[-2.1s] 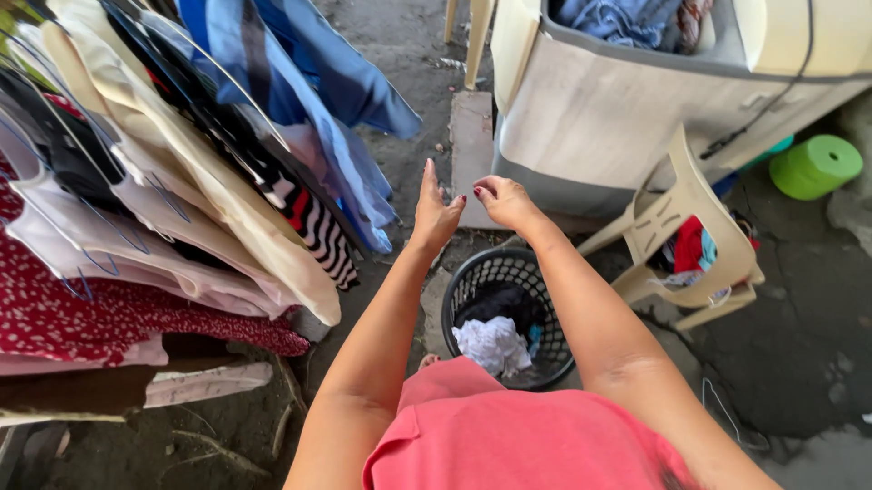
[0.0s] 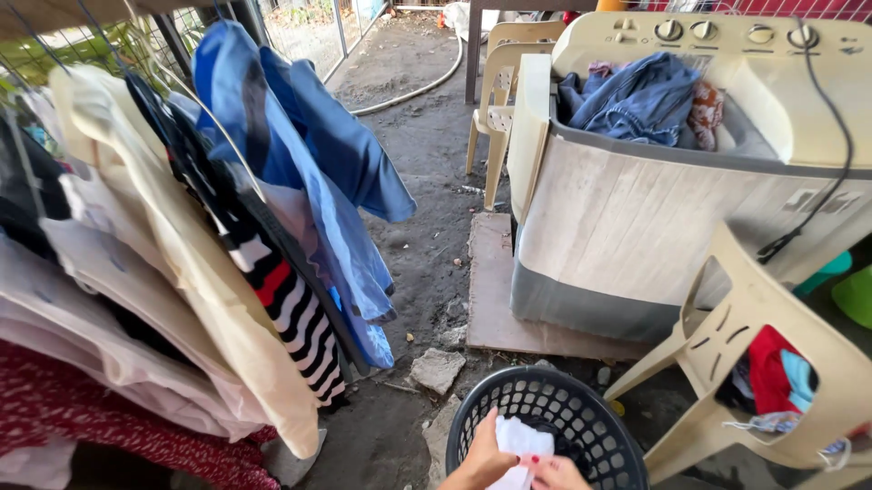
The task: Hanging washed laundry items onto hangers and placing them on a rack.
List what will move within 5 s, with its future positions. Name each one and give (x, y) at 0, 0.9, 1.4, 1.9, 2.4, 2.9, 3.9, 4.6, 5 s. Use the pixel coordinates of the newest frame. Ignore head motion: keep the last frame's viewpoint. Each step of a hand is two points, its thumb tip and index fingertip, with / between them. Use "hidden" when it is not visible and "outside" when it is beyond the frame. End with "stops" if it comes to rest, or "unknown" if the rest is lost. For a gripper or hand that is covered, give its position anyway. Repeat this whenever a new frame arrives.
white tank top: (519, 449) (655, 433) outside outside outside outside outside outside hidden
left hand: (517, 457)/(492, 407) (614, 331)/(570, 300) (679, 305)/(624, 275) (559, 243)/(578, 256) (764, 421)/(744, 326) outside (785, 486)/(786, 449) outside outside
right hand: (532, 462)/(525, 463) (708, 321)/(666, 313) (823, 326)/(788, 307) outside outside outside/(722, 470) outside outside unknown

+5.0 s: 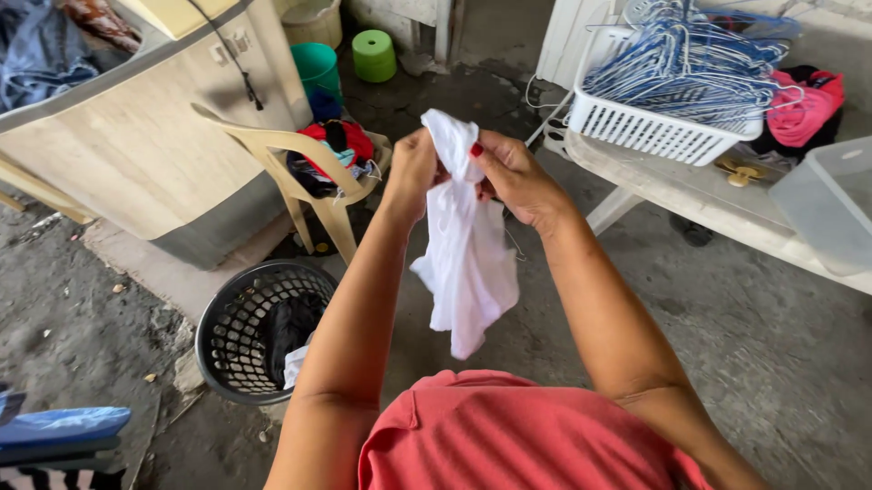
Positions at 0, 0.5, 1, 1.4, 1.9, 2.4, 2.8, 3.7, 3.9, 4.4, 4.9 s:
white tank top: (463, 245) (509, 158) (516, 175) (544, 151) (549, 124) (569, 105) (594, 115) (647, 83) (653, 83) (640, 83) (634, 90)
white wire hanger: hidden hidden hidden hidden hidden hidden hidden (700, 83) (708, 76) (755, 65) (758, 25)
left hand: (432, 127)/(448, 146) (529, 62)/(530, 44) (557, 110)/(543, 62) (555, 67)/(543, 62) (578, 25)/(563, 31) (537, 16)/(515, 13) (583, 32)/(573, 22) (656, 20)/outside (662, 21)/outside (655, 19)/(654, 0) (650, 25)/(647, 7)
right hand: (472, 149)/(455, 147) (529, 196)/(534, 182) (571, 102)/(566, 97) (583, 67)/(582, 41) (586, 82)/(575, 83) (663, 43)/(640, 45) (657, 91)/(639, 81) (683, 73)/(690, 71) (697, 64)/(706, 59) (738, 56)/(737, 47) (761, 8)/(754, 1)

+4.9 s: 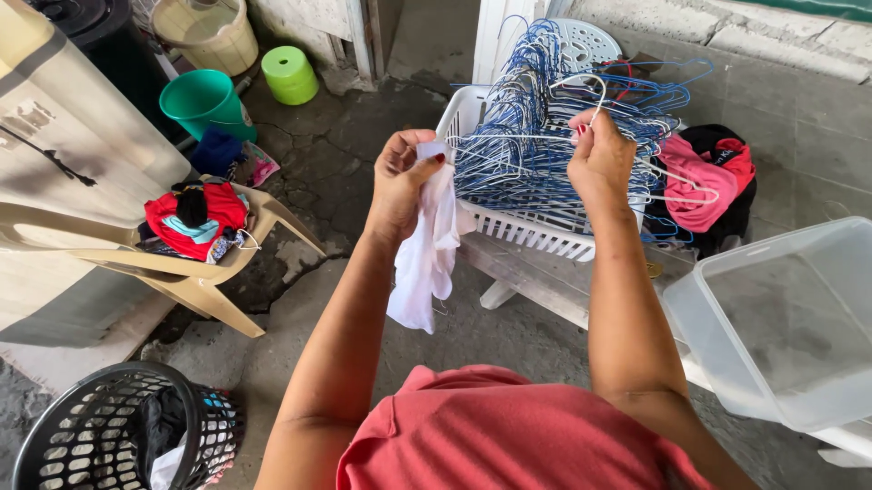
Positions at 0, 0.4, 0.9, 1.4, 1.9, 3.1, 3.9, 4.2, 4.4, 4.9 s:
white tank top: (426, 241) (416, 253) (392, 244) (394, 252) (410, 257) (428, 254) (406, 270) (402, 262) (399, 262) (396, 257)
white wire hanger: (586, 150) (579, 150) (533, 148) (534, 151) (552, 140) (553, 160) (529, 164) (522, 146) (516, 143) (500, 111)
left hand: (439, 160)/(433, 137) (405, 158)/(398, 135) (391, 159)/(382, 139) (388, 163)/(379, 141) (408, 165)/(399, 145) (442, 163)/(437, 163) (419, 181)/(418, 190) (407, 175)/(409, 180) (397, 168)/(398, 175) (376, 147)/(378, 155)
right hand: (589, 128)/(577, 121) (571, 125)/(561, 124) (531, 122)/(516, 122) (534, 137)/(520, 141) (558, 118)/(541, 130) (536, 171)/(534, 168) (523, 189)/(518, 184) (530, 158)/(533, 150) (538, 157)/(540, 153) (558, 153)/(550, 149)

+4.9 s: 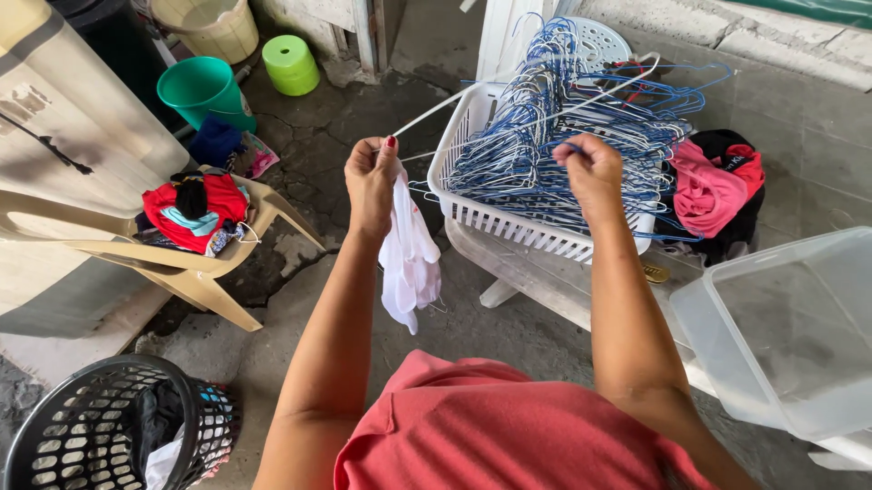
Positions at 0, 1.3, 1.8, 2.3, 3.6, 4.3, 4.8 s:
white tank top: (409, 252) (294, 249) (253, 254) (272, 243) (302, 226) (307, 253) (264, 274)
white wire hanger: (518, 106) (434, 130) (323, 174) (283, 132) (311, 135) (280, 137) (210, 188)
left hand: (391, 140)/(393, 149) (210, 137)/(153, 100) (206, 167)/(192, 99) (233, 269)/(194, 215) (284, 300)/(295, 294) (280, 278)/(285, 262) (254, 274)/(243, 251)
right hand: (573, 149)/(565, 145) (456, 102)/(452, 119) (321, 153)/(305, 151) (296, 50)/(269, 41) (324, 48)/(315, 58) (277, 109)/(259, 101) (192, 147)/(176, 157)

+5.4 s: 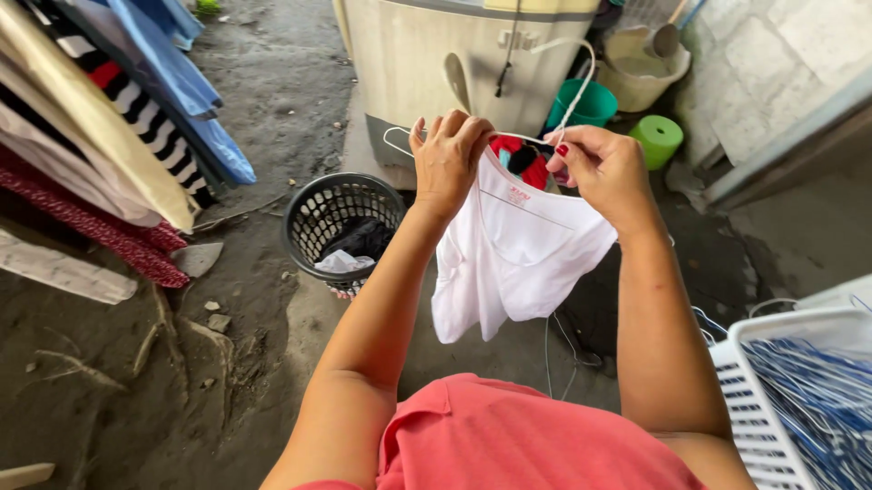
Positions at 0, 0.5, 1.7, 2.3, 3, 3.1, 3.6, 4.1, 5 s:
white tank top: (515, 245) (421, 191) (233, 14) outside outside outside outside outside outside
white wire hanger: (525, 163) (406, 103) outside outside outside outside outside outside outside
left hand: (492, 134)/(488, 129) (357, 61)/(349, 60) outside outside outside outside outside outside outside
right hand: (565, 144)/(552, 140) (494, 127)/(491, 113) outside outside outside outside outside outside outside

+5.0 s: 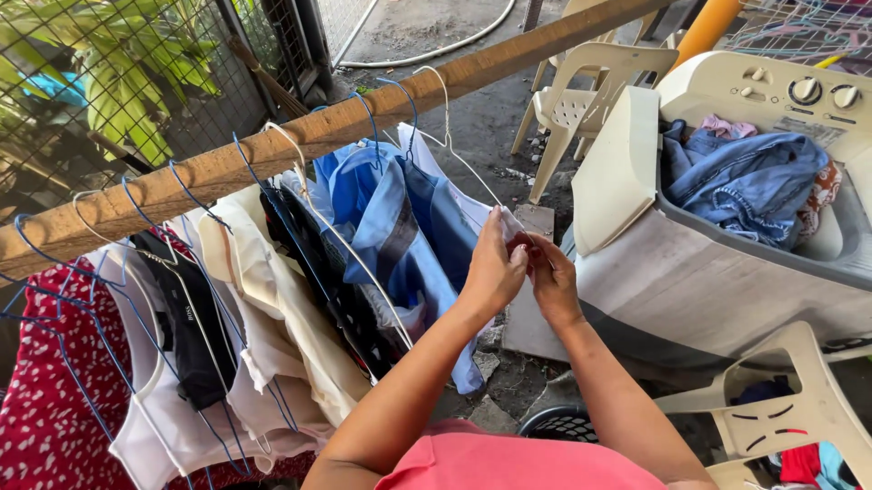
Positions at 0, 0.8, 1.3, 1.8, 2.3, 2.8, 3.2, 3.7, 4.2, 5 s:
white tank top: (456, 197) (439, 200) (429, 258) stops
white wire hanger: (454, 163) (445, 170) (434, 221) stops
left hand: (520, 246)/(492, 207) (521, 258)/(484, 211) (574, 365)/(582, 325) (601, 489)/(601, 455) outside outside outside outside/(551, 483) outside/(553, 468) outside/(677, 482)
right hand: (534, 252)/(524, 236) (512, 262)/(512, 240) (576, 355)/(570, 341) outside/(627, 488) outside outside outside unknown

